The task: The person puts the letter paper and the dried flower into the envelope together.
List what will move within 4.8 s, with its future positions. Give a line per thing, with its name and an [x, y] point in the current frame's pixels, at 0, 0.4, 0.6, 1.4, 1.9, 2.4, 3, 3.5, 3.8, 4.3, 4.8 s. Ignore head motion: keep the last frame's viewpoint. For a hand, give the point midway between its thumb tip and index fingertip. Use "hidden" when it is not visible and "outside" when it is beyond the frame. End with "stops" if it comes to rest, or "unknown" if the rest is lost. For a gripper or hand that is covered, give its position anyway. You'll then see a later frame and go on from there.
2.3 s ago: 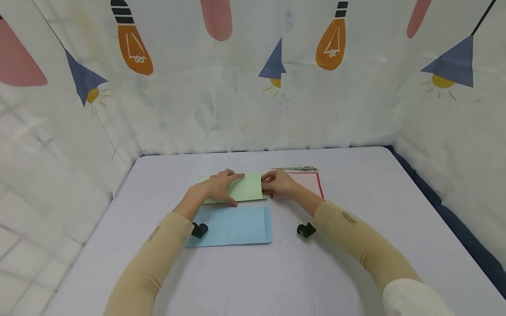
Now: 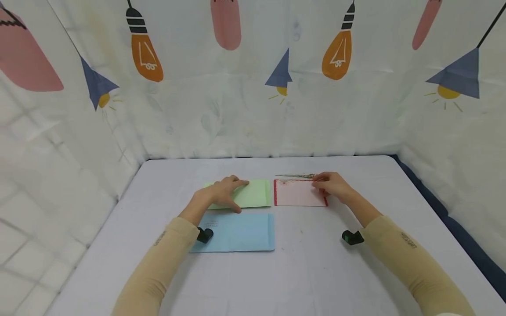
pink letter paper with red border: [300, 193] [300, 193] [300, 193] [300, 194] [299, 194] [299, 191] [295, 190] [292, 194] [292, 195] [289, 193] [285, 193]
right hand: [306, 183] [315, 181] [316, 183] [314, 186] [316, 184] [316, 182] [312, 181] [308, 183] [307, 185] [304, 182] [300, 182]

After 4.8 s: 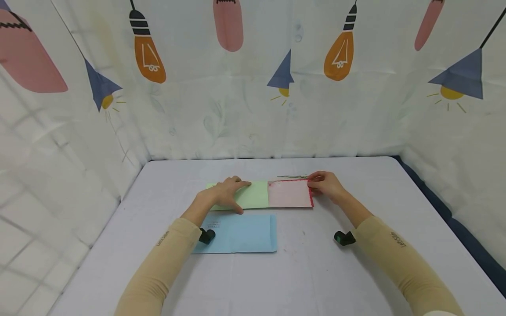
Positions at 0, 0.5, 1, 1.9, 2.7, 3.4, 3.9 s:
pink letter paper with red border: [287, 194] [284, 194] [282, 195] [279, 194] [276, 195] [272, 195] [271, 195]
right hand: [301, 182] [297, 183] [292, 183] [284, 183] [275, 184] [270, 185] [268, 185]

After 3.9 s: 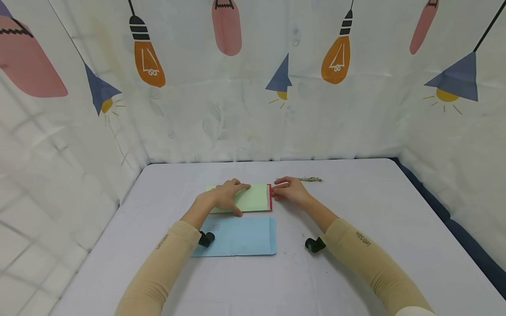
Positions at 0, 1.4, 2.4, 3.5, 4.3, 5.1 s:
dried flower sprig: [304, 179] [304, 179] [304, 179] [300, 178] [299, 177] [295, 190]
right hand: [267, 188] [269, 190] [313, 176] [312, 182] [309, 183] [308, 191]

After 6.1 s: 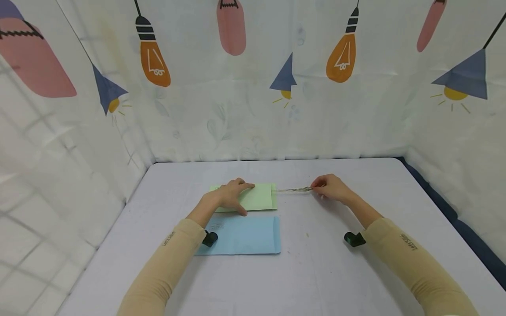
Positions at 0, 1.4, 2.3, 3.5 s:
dried flower sprig: [296, 190] [286, 190] [279, 192] [274, 193]
right hand: [306, 190] [296, 190] [281, 193] [269, 193]

